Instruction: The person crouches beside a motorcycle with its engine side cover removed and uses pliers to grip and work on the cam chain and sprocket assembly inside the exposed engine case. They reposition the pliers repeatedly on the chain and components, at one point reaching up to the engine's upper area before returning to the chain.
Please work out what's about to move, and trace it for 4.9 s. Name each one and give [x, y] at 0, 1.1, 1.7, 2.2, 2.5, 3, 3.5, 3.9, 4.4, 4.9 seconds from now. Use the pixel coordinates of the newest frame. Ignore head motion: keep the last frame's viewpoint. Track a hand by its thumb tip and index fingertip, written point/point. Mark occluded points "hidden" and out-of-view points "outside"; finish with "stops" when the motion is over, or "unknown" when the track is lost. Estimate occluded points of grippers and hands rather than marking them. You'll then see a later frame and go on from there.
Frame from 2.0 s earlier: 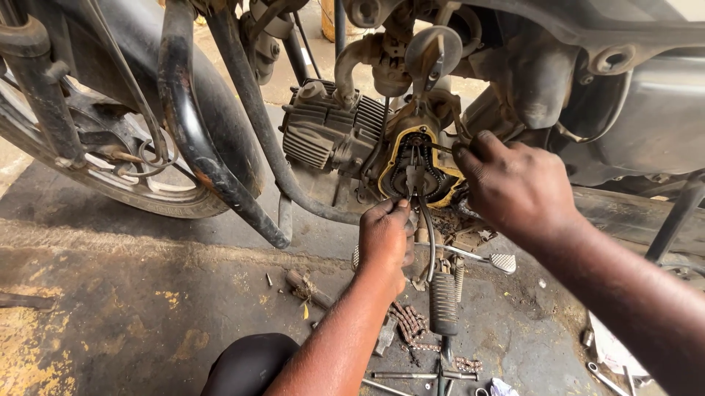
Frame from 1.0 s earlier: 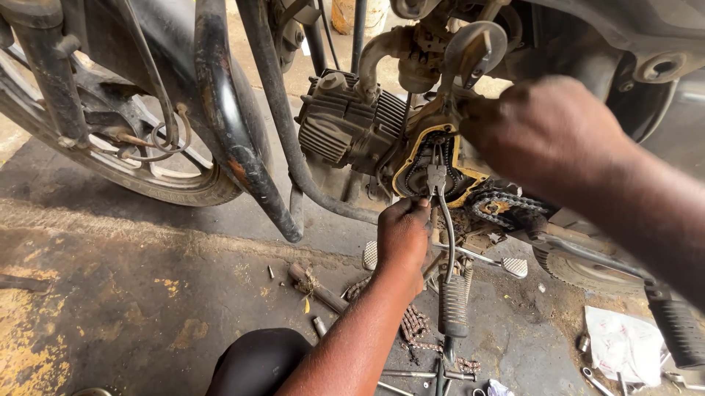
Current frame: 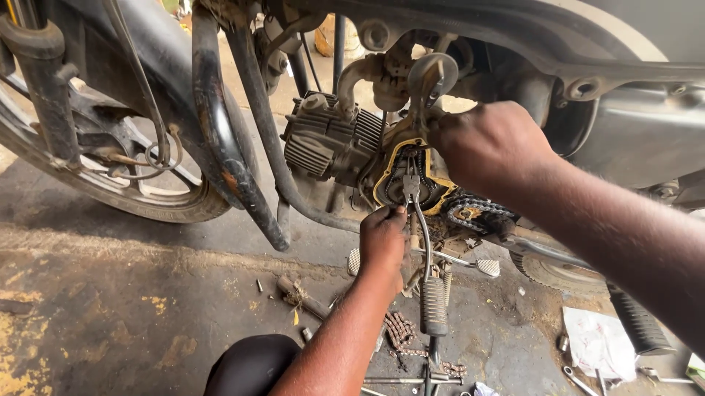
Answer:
metal circlip pliers: [412, 197] [411, 203] [398, 293] hidden hidden hidden [366, 358] [353, 364] [390, 318] [426, 213]
thin metal pick tool: [425, 128] hidden hidden [447, 267] [424, 211] [412, 212] hidden hidden hidden hidden
left hand: [404, 208]/[410, 216] [410, 214]/[422, 216] [395, 292]/[395, 291] [388, 298]/[388, 288] [416, 198]/[411, 206] [409, 176]/[408, 180] [414, 194]/[411, 194] [406, 210]/[403, 213] [445, 258]/[423, 263] [435, 221]/[437, 246]
right hand: [466, 149]/[447, 145] [451, 342]/[448, 312] [439, 371]/[433, 370] [454, 285]/[455, 283] [435, 230]/[425, 228] [414, 241]/[405, 239] outside [379, 374]/[377, 361] [426, 343]/[417, 332] [469, 233]/[450, 237]

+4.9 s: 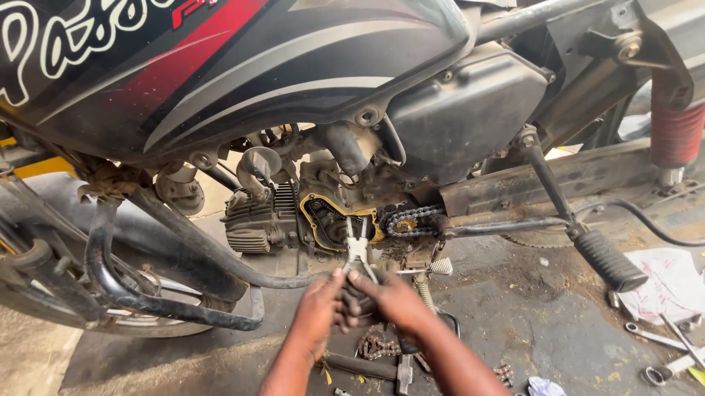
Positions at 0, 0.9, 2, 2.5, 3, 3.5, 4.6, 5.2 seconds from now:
metal circlip pliers: [357, 255] [341, 283] [331, 254] [332, 252] [330, 253] [327, 248] [332, 246] [331, 244]
left hand: [338, 271]/[355, 288] [343, 275]/[352, 285] [322, 232]/[331, 224] [320, 231]/[328, 220] [314, 234]/[326, 231] [308, 270]/[318, 280] [313, 263]/[328, 275] [311, 266]/[324, 274]
right hand: [354, 275]/[351, 280] [352, 300]/[345, 307] [332, 264]/[323, 278] [331, 265]/[322, 279] [325, 259]/[316, 274] [321, 258]/[326, 266] stops

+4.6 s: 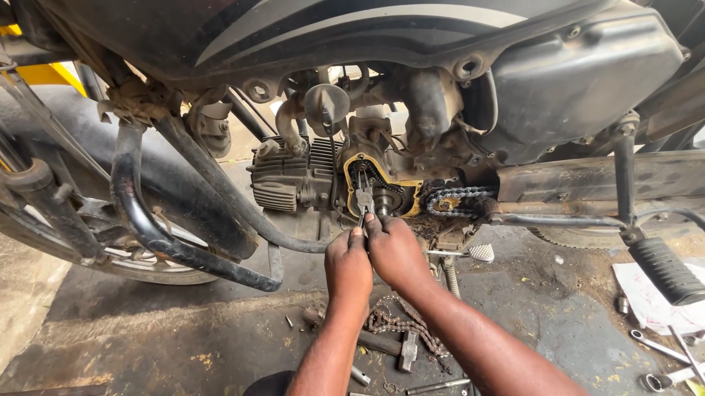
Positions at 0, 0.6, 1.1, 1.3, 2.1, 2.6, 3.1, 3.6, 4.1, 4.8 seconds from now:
metal circlip pliers: [366, 211] [361, 208] [361, 208] [362, 207] [377, 207] [377, 205] [381, 210] [384, 213] [379, 208] [378, 206]
left hand: [355, 228]/[370, 243] [353, 230]/[364, 241] [352, 232]/[369, 244] [354, 231]/[373, 239] [381, 238]/[391, 239] [356, 222]/[361, 215] [376, 206]/[381, 208] [377, 206]/[386, 207] [368, 202]/[379, 202] [367, 202]/[382, 194]
right hand: [368, 214]/[371, 235] [369, 218]/[372, 230] [366, 216]/[363, 241] [367, 216]/[364, 234] [367, 247]/[376, 229] [363, 249]/[391, 218] [371, 261]/[396, 218] [386, 251]/[383, 238] [388, 238]/[380, 218] [381, 236]/[384, 215]

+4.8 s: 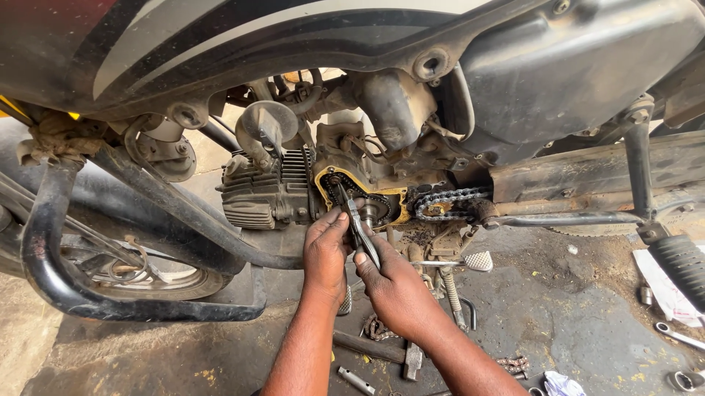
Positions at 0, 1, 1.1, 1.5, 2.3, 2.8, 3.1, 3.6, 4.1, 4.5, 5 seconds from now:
metal circlip pliers: [356, 220] [344, 224] [345, 224] [344, 224] [341, 224] [340, 225] [341, 226] [338, 225] stops
left hand: [344, 215]/[361, 203] [335, 239]/[360, 250] [340, 249]/[371, 263] [338, 245]/[372, 253] [332, 246]/[355, 260] [331, 247]/[351, 261] [330, 248]/[350, 263] [329, 248]/[347, 260] [329, 248]/[346, 257] [330, 249]/[345, 259] [318, 196]/[311, 191]
right hand: [357, 257]/[364, 229] [339, 247]/[349, 244] [340, 241]/[356, 245] [341, 233]/[360, 249] [340, 233]/[351, 249] [341, 234]/[349, 247] [342, 236]/[351, 251] [340, 236]/[346, 247] [342, 237]/[348, 245] [342, 237]/[347, 248] [343, 231]/[353, 245]

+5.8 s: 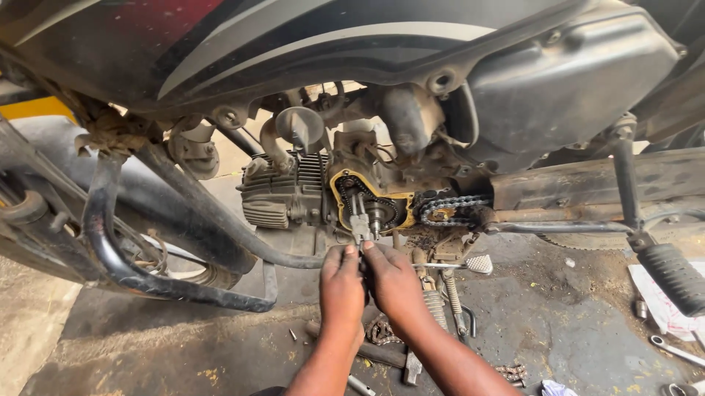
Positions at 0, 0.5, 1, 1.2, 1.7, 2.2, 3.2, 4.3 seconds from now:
metal circlip pliers: [361, 234] [355, 225] stops
left hand: [350, 248]/[363, 253] [346, 243]/[356, 242] [347, 240]/[356, 244] [347, 238]/[354, 241] [345, 235]/[351, 236] [345, 235]/[352, 235] [352, 232]/[357, 236] [347, 236]/[352, 243]
right hand: [368, 244]/[355, 262] [365, 235]/[355, 253] [363, 232]/[355, 255] [361, 230]/[352, 252] [357, 227]/[351, 241] [356, 228]/[356, 243] [374, 235]/[369, 239] [374, 240]/[364, 247]

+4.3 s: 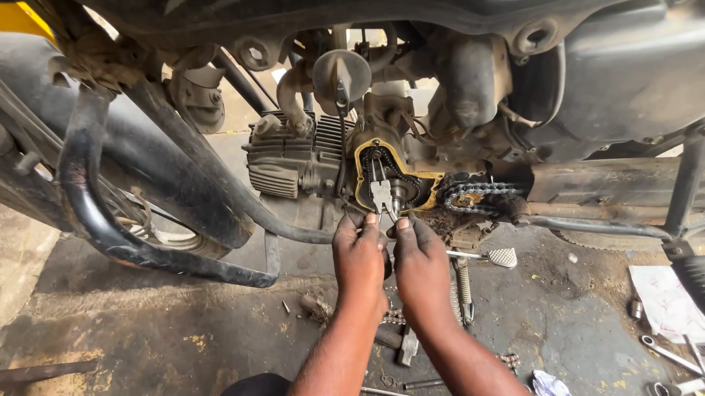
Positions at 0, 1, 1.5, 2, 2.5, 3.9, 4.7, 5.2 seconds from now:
right hand: [403, 223]/[389, 230] [413, 217]/[404, 233] [405, 217]/[392, 231] [401, 216]/[395, 224] [402, 213]/[398, 219] [400, 218]/[396, 221] stops

